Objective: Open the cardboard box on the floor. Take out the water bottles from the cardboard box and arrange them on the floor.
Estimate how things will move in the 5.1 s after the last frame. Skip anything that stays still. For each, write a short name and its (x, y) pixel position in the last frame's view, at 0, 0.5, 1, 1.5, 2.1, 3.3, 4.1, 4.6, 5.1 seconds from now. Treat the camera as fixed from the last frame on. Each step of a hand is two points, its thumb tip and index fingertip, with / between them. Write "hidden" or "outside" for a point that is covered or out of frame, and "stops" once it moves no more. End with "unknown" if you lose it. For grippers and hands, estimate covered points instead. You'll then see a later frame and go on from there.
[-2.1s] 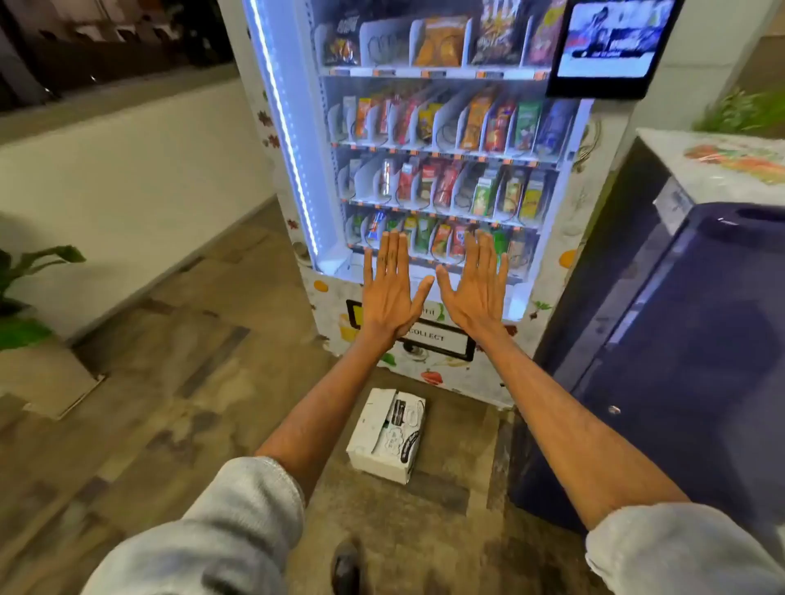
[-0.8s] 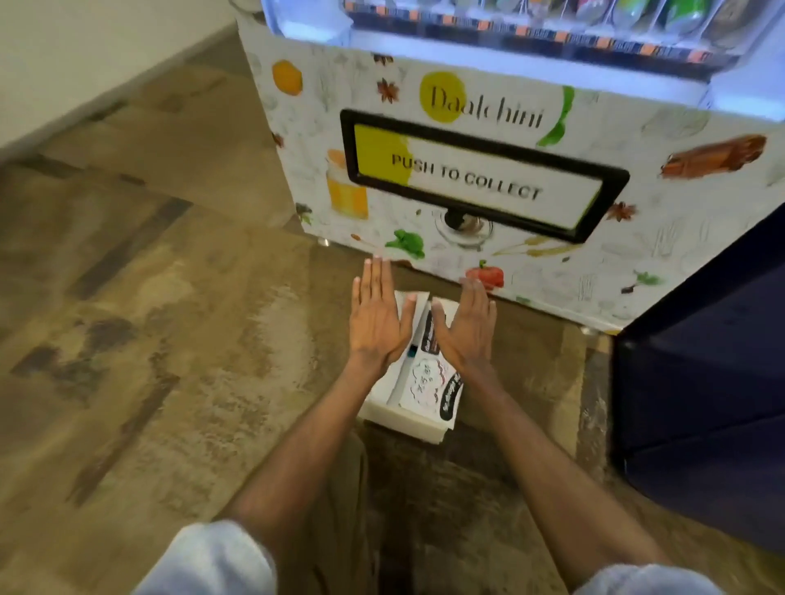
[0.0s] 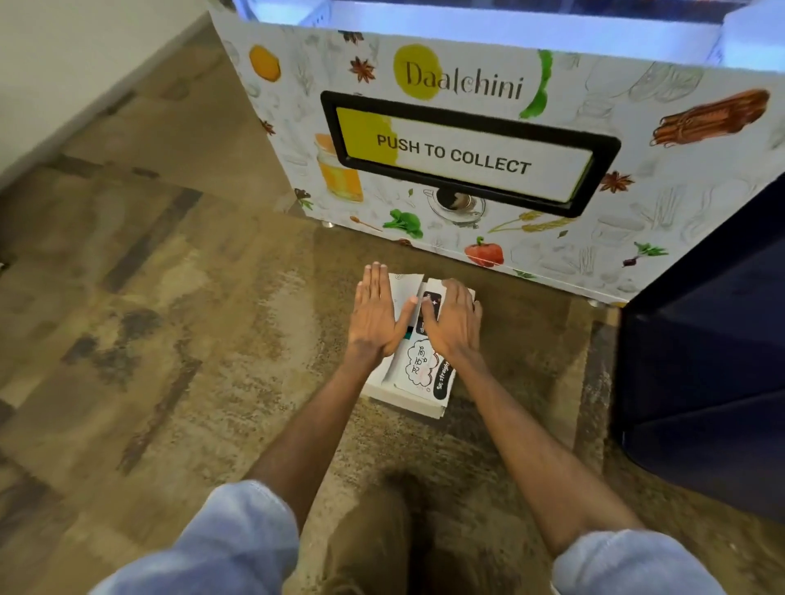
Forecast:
white cardboard box: (415, 350) (415, 350) (412, 342) (418, 340) (410, 347) (412, 348) (410, 365) (411, 356) (406, 368)
left hand: (410, 297)/(378, 267) (407, 339)/(390, 306) (398, 350)/(389, 318) (387, 339)/(371, 322) (395, 347)/(386, 332) (425, 362)/(409, 339) (401, 403)/(401, 381) (397, 407)/(399, 407) (388, 418)/(392, 412)
right hand: (427, 299)/(444, 284) (424, 325)/(440, 313) (416, 333)/(424, 317) (405, 352)/(417, 324) (404, 354)/(415, 335) (459, 351)/(486, 339) (413, 401)/(423, 390) (413, 413)/(416, 404) (401, 410)/(407, 411)

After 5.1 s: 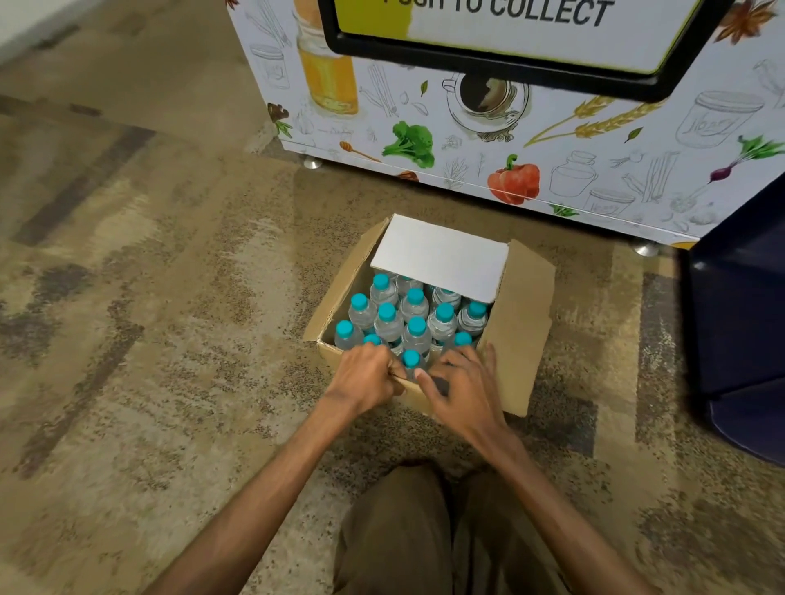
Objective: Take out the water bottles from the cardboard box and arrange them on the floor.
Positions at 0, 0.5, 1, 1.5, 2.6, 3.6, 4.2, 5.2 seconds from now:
teal-capped water bottle: (446, 297) (446, 297) (446, 297) (446, 297) (469, 276) (572, 296) (564, 296) (553, 290)
teal-capped water bottle: hidden hidden (475, 291) (475, 291) (496, 263) (585, 307) (581, 304) (585, 295)
teal-capped water bottle: (442, 324) (442, 324) (442, 324) (442, 324) hidden hidden hidden (458, 300)
teal-capped water bottle: (472, 320) (472, 320) (472, 320) (472, 320) (472, 320) (472, 320) (472, 320) (477, 297)
left hand: (399, 384)/(405, 376) (413, 310)/(415, 309) (434, 315)/(425, 290) (436, 321)/(427, 293) (470, 259)/(459, 254) (577, 285)/(554, 263) (571, 284)/(535, 273) (442, 305)/(453, 276)
right hand: (419, 370)/(426, 374) (472, 290)/(475, 269) (480, 239)/(488, 207) (474, 269)/(482, 250) (505, 242)/(508, 231) (603, 311)/(584, 293) (591, 307)/(577, 286) (475, 303)/(481, 280)

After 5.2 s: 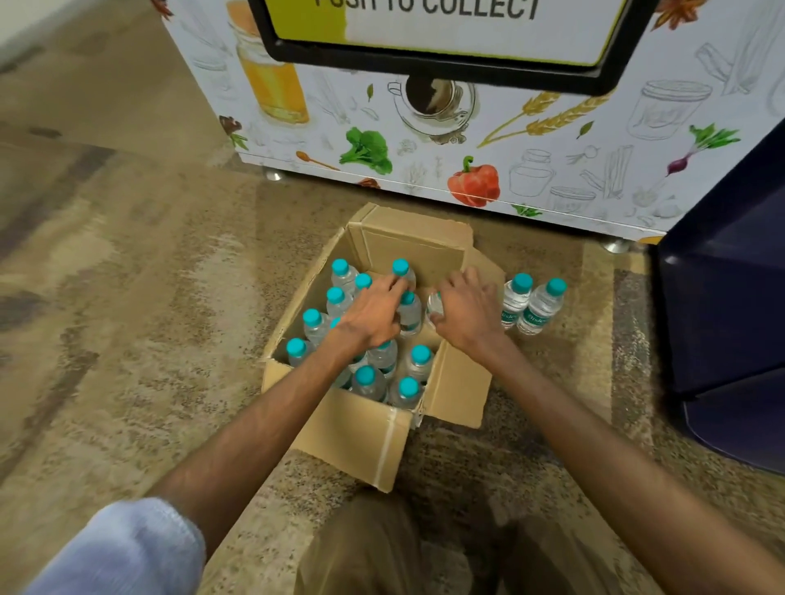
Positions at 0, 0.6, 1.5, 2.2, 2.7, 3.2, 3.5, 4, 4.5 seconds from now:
teal-capped water bottle: (408, 312) (403, 313) (521, 317) (506, 331) stops
teal-capped water bottle: (435, 307) (433, 310) (558, 322) (534, 338) stops
teal-capped water bottle: (383, 356) (383, 356) (383, 356) (383, 356) (383, 356) (383, 356) (385, 352) (394, 315) (494, 319)
teal-capped water bottle: (417, 364) (417, 364) (417, 364) (417, 364) (417, 364) (417, 364) (412, 356) (436, 297) (547, 324)
left hand: (397, 317)/(409, 286) (408, 296)/(405, 277) (542, 284)/(510, 272) (517, 307)/(493, 298) (515, 300)/(491, 292) (387, 344)/(393, 327) (381, 352)/(388, 328) (410, 290)/(393, 282) (521, 284)/(491, 268)
right hand: (431, 314)/(437, 289) (438, 300)/(435, 279) (577, 308)/(558, 288) (551, 338)/(533, 315) (533, 326)/(525, 304) (411, 345)/(411, 333) (411, 356)/(416, 337) (455, 276)/(450, 256) (558, 287)/(537, 263)

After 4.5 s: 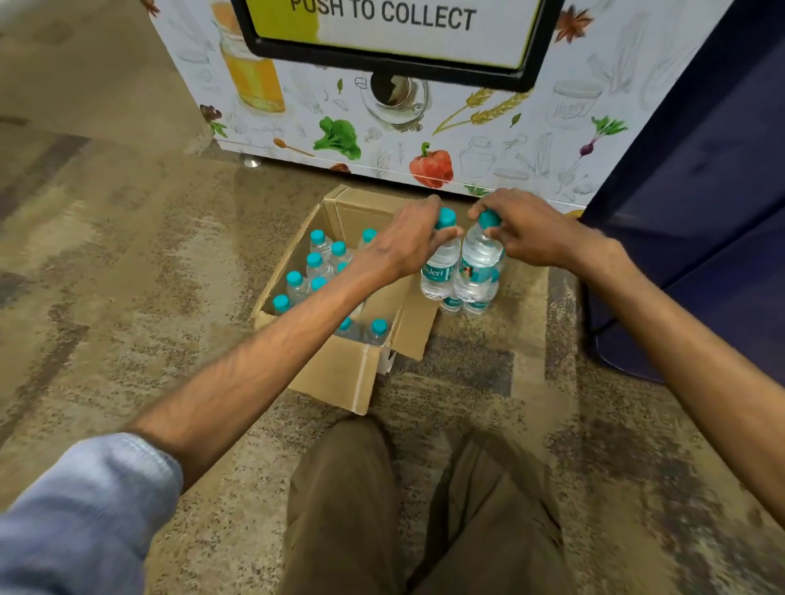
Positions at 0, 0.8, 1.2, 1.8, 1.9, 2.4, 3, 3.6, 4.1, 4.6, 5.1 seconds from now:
teal-capped water bottle: (440, 256) (452, 315) (453, 312) stops
teal-capped water bottle: (480, 260) (485, 323) (480, 322) (476, 321) (475, 320) (480, 311) stops
teal-capped water bottle: (347, 329) (347, 329) (347, 329) (347, 329) (347, 329) (349, 326) (351, 323) (369, 267) (434, 319) (446, 331) (447, 336)
teal-capped water bottle: (377, 331) (377, 331) (377, 331) (377, 331) (377, 331) (377, 331) (374, 327) (410, 268) (467, 325) (472, 339) (472, 338)
left hand: (460, 230)/(439, 220) (465, 307)/(454, 296) (463, 303)/(455, 290) (466, 306)/(454, 291) (468, 303)/(452, 289) (392, 294)/(388, 280) (352, 324)/(349, 305) (381, 244)/(364, 239) (450, 287)/(429, 286) (462, 309)/(436, 315) (469, 315)/(438, 321)
right hand: (487, 232)/(472, 215) (477, 307)/(487, 302) (487, 293)/(495, 308) (478, 286)/(495, 298) (475, 281)/(493, 290) (397, 299)/(398, 296) (377, 325)/(374, 309) (419, 244)/(424, 240) (470, 318)/(461, 297) (492, 338)/(467, 328) (477, 335)/(469, 314)

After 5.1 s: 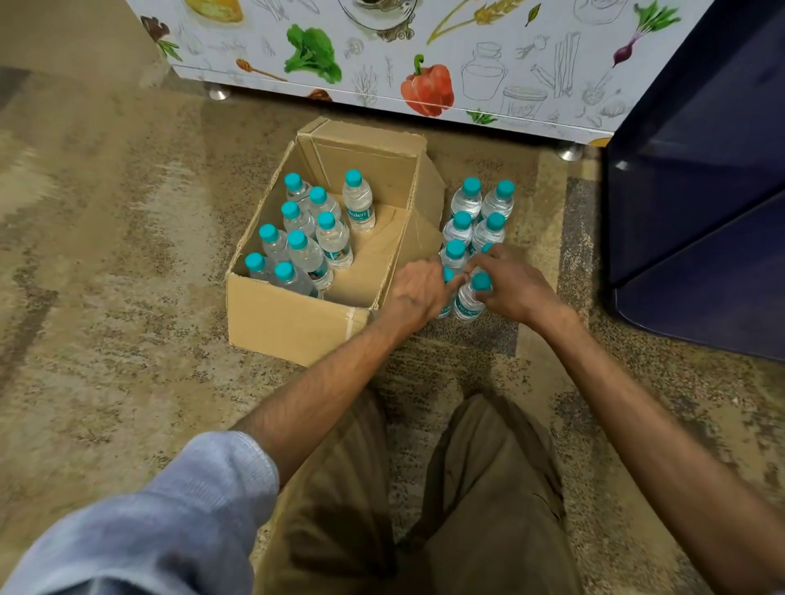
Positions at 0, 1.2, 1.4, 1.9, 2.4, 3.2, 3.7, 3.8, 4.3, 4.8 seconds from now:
teal-capped water bottle: (292, 278) (298, 277) (304, 278) (353, 199) (542, 169) (527, 215) (526, 208) stops
teal-capped water bottle: (334, 238) (329, 239) (342, 247) (405, 185) (572, 186) (546, 221) (544, 229) (546, 227) (556, 215) (556, 215)
left hand: (469, 270)/(433, 278) (293, 278)/(292, 260) (300, 277)/(295, 255) (355, 184)/(339, 171) (578, 136)/(553, 115) (545, 196)/(524, 174) (520, 178)/(507, 175) (501, 176)/(493, 172) (374, 169)/(371, 152) (321, 207)/(321, 182)
right hand: (478, 292)/(469, 269) (328, 245)/(314, 208) (344, 254)/(335, 222) (420, 179)/(408, 154) (597, 171)/(584, 150) (569, 217)/(557, 196) (553, 200)/(550, 181) (540, 202)/(531, 180) (416, 184)/(406, 164) (348, 196)/(344, 167)

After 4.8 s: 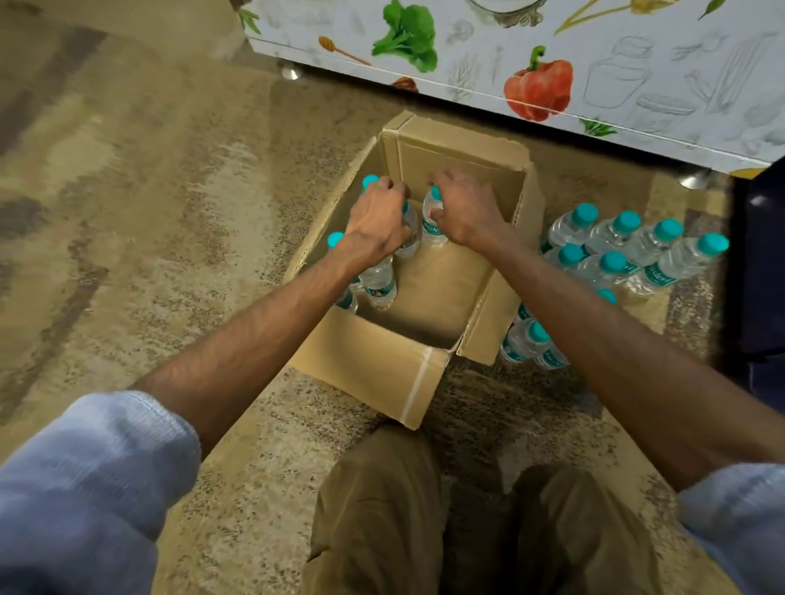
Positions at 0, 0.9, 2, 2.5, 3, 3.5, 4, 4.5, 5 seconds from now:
teal-capped water bottle: (407, 229) (480, 191) (660, 292) (634, 300) (642, 289) stops
teal-capped water bottle: (434, 216) (558, 171) (674, 307) (660, 307) (656, 306) (672, 306) stops
teal-capped water bottle: (337, 244) (337, 244) (337, 244) (337, 244) (337, 244) (337, 244) (343, 259) (349, 274) (365, 270)
teal-capped water bottle: (378, 282) (378, 282) (378, 282) (378, 282) (378, 282) (378, 282) (378, 282) (374, 282) (394, 288)
left hand: (401, 219)/(403, 190) (512, 151)/(495, 133) (698, 284)/(689, 249) (651, 292)/(644, 263) (642, 282)/(653, 244) (543, 238)/(551, 209) (364, 240)/(367, 207) (344, 263)/(346, 238) (368, 258)/(355, 234)
right hand: (433, 209)/(431, 175) (603, 137)/(605, 107) (705, 305)/(704, 280) (695, 312)/(689, 292) (696, 298)/(692, 272) (584, 255)/(576, 229) (408, 256)/(405, 237) (369, 274)/(366, 238) (403, 283)/(396, 244)

